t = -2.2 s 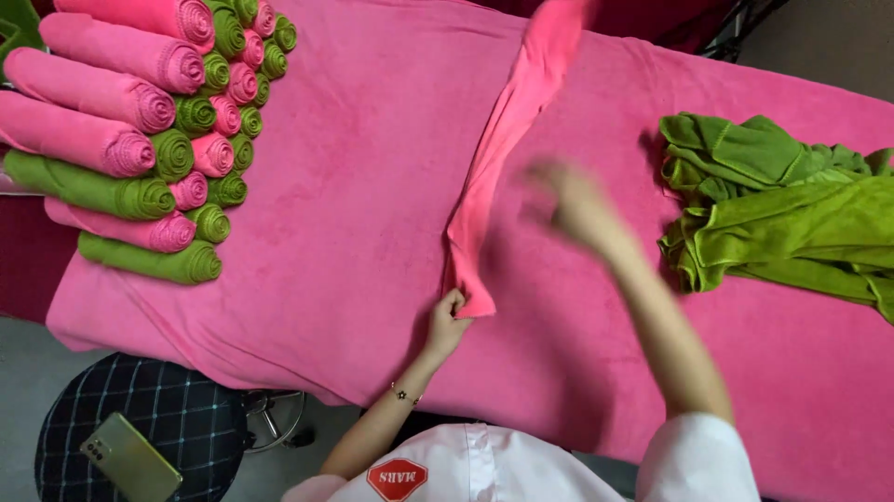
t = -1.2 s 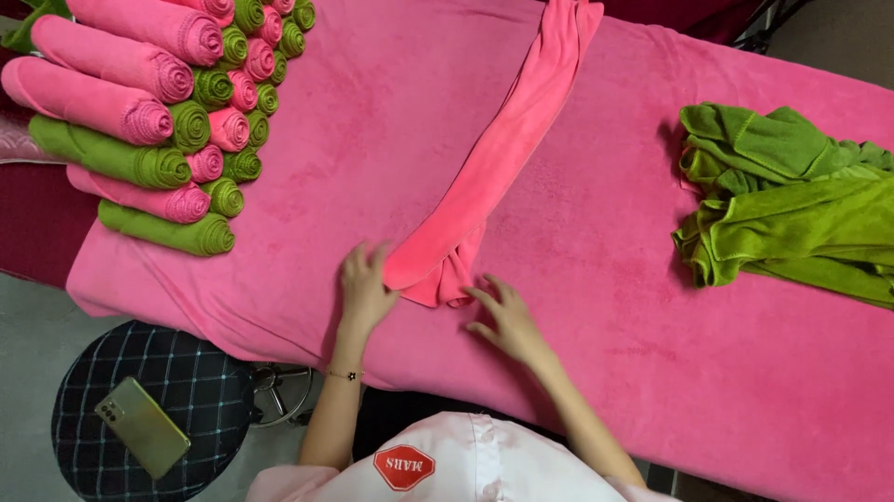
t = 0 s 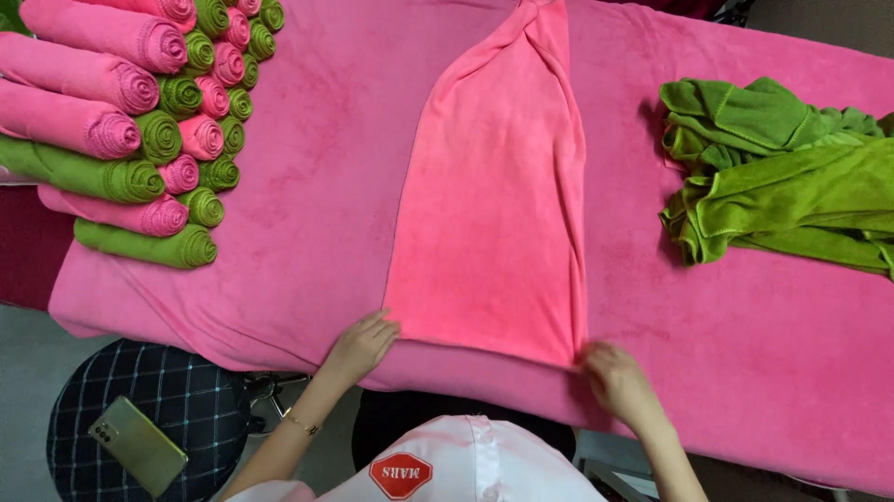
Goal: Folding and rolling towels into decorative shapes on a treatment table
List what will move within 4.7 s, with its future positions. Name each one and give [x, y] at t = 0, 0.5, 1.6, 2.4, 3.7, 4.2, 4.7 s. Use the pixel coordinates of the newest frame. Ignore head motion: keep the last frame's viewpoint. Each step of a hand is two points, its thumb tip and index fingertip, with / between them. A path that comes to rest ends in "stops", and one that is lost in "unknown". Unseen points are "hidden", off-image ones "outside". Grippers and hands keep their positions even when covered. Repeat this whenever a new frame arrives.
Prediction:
coral pink towel: [493, 202] [498, 227] [521, 231] [511, 129] [498, 188] stops
left hand: [396, 335]/[399, 330] [414, 250]/[402, 248] [408, 109]/[411, 107] [400, 233]/[413, 223] [367, 352]/[381, 343] [391, 372]/[372, 366] [484, 236]/[469, 204]
right hand: [602, 377]/[578, 364] [576, 273]/[588, 272] [710, 148]/[717, 138] [600, 275]/[594, 269] [581, 392]/[562, 376] [560, 403]/[559, 390] [506, 237]/[528, 211]

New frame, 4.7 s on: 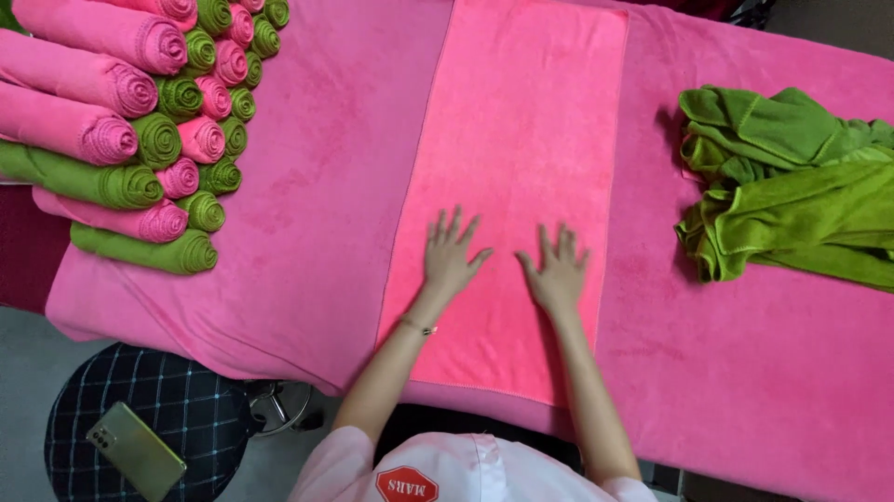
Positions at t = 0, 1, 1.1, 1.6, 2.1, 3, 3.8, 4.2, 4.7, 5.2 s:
left hand: [493, 249]/[479, 215] [475, 131]/[464, 94] [441, 109]/[430, 79] [532, 50]/[531, 18] [495, 23]/[490, 11] [480, 134]/[445, 107] [488, 277]/[444, 233] [426, 349]/[387, 298] [473, 350]/[455, 306] [388, 384]/[388, 365]
right hand: [516, 251]/[540, 224] [561, 138]/[578, 108] [593, 128]/[613, 106] [539, 48]/[547, 24] [593, 29]/[604, 16] [566, 146]/[599, 133] [522, 280]/[565, 253] [539, 368]/[581, 326] [513, 373]/[530, 330] [587, 411]/[584, 397]

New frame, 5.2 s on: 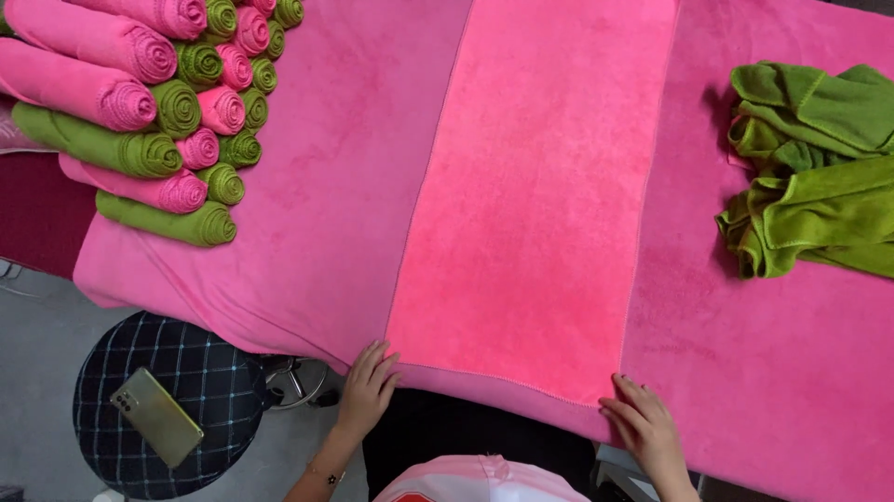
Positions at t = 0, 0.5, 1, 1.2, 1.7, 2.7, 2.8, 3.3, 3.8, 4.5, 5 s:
coral pink towel: [538, 179] [537, 174] [536, 158] [536, 150] [529, 149] [541, 157] [541, 157] [541, 157] [541, 157] [541, 157] [530, 166]
left hand: [399, 373]/[399, 353] [389, 367]/[393, 361] [387, 355]/[385, 346] [385, 354]/[380, 354] [376, 352]/[375, 352] [483, 237]/[452, 205] [500, 222]/[480, 188] [466, 158]/[444, 127] [487, 241]/[474, 202] [403, 368]/[397, 336] [364, 364]/[369, 355]
right hand: [604, 413]/[602, 400] [625, 310]/[612, 311] [448, 149]/[442, 144] [442, 156]/[430, 144] [440, 147]/[429, 150] [606, 191]/[629, 162] [569, 204]/[584, 171] [515, 245]/[535, 211] [514, 282]/[526, 247] [620, 212]/[634, 179] [626, 201]/[623, 200]

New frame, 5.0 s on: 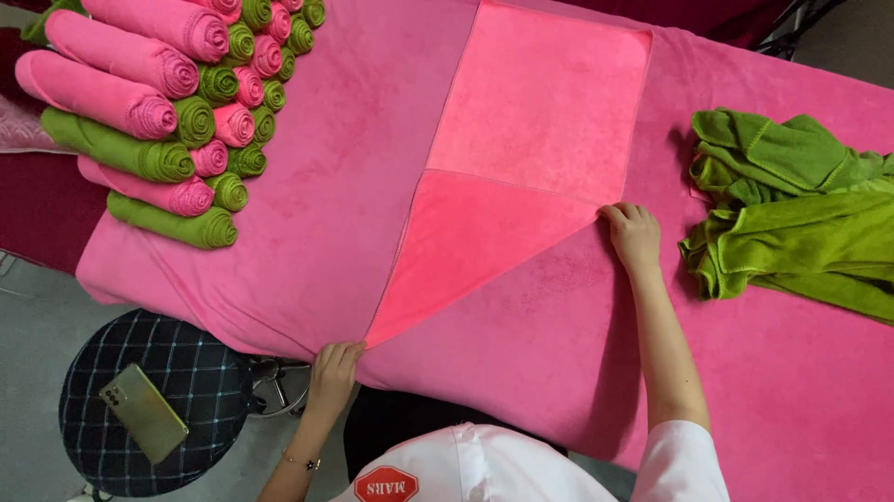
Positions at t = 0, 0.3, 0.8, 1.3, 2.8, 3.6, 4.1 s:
coral pink towel: [520, 174] [524, 176] [508, 192] [478, 218] [486, 210] [485, 207] [487, 202]
left hand: [359, 351]/[364, 342] [340, 347]/[346, 342] [290, 338]/[297, 335] [249, 333]/[249, 331] [428, 223]/[404, 197] [387, 181]/[371, 171] [413, 233]/[379, 208]
right hand: [605, 210]/[602, 209] [609, 213]/[607, 210] [588, 241]/[584, 241] [544, 290]/[540, 286] [615, 158]/[630, 146] [649, 114]/[657, 119] [456, 169]/[457, 134]

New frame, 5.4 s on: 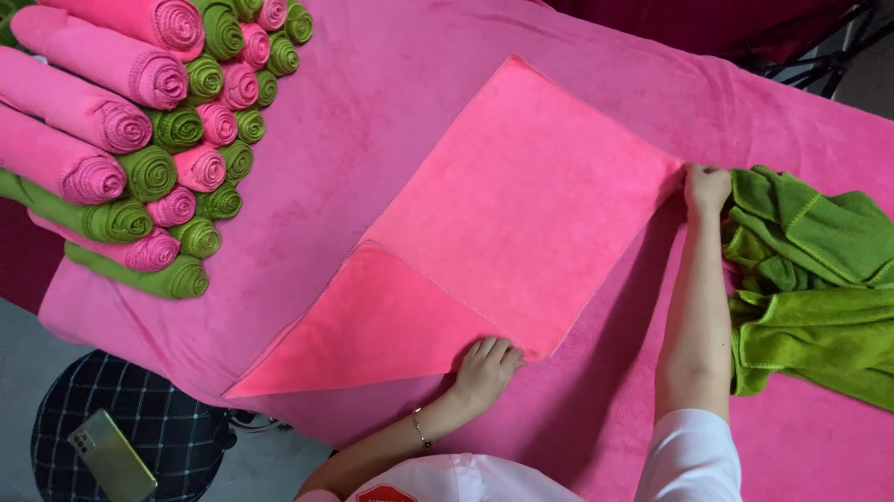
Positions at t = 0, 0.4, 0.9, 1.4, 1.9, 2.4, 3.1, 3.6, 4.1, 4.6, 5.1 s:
coral pink towel: [482, 258] [467, 246] [433, 241] [434, 240] [445, 239] [438, 242] [435, 249] [440, 252] [444, 247] [452, 247] [447, 241]
left hand: [527, 357]/[515, 357] [446, 312]/[445, 311] [366, 265]/[365, 273] [369, 261]/[359, 259] [377, 260]/[365, 258] [408, 295]/[404, 289] [457, 309]/[456, 302] [454, 309]/[454, 303] [391, 258]/[378, 258] [388, 254]/[373, 256] [383, 251]/[366, 242]
right hand: [688, 165]/[682, 176] [643, 88]/[643, 96] [528, 52]/[521, 60] [505, 65]/[506, 59] [509, 83]/[527, 64] [561, 82]/[568, 74] [571, 131]/[587, 140] [580, 146]/[586, 151] [503, 99]/[516, 88] [529, 71]/[541, 75] [494, 118]/[509, 85]

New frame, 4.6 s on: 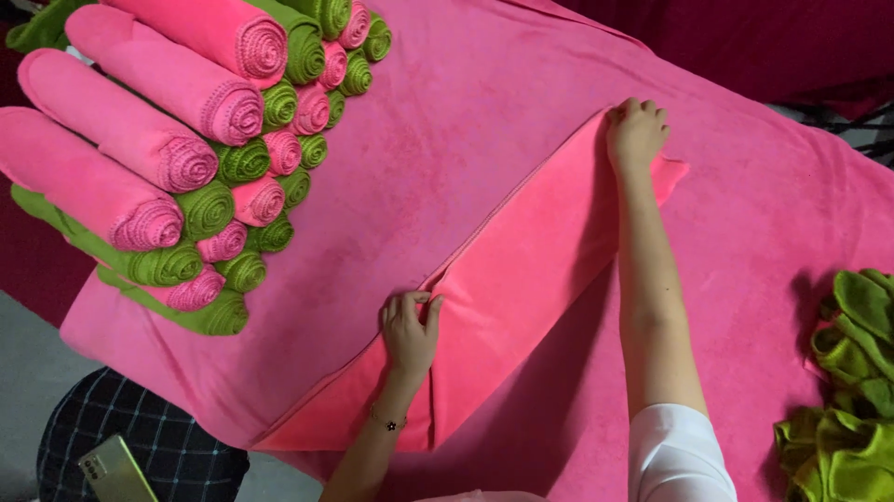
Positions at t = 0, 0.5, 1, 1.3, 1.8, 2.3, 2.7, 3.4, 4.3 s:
coral pink towel: [500, 286] [500, 284] [500, 284] [500, 284] [500, 284] [497, 295] [488, 317] [484, 331] [492, 314]
left hand: [443, 299]/[426, 298] [441, 297]/[423, 285] [473, 334]/[449, 289] [447, 324]/[444, 289] [425, 341]/[412, 303] [310, 407]/[295, 402] [286, 440]/[274, 438] [309, 429]/[289, 423] [423, 442]/[426, 425]
right hand: [610, 108]/[623, 114] [578, 165]/[600, 130] [622, 173]/[649, 147] [462, 311]/[465, 270] [397, 442]/[408, 401] [394, 460]/[400, 421] [394, 459]/[399, 423] outside/[396, 499] [526, 331]/[502, 305]

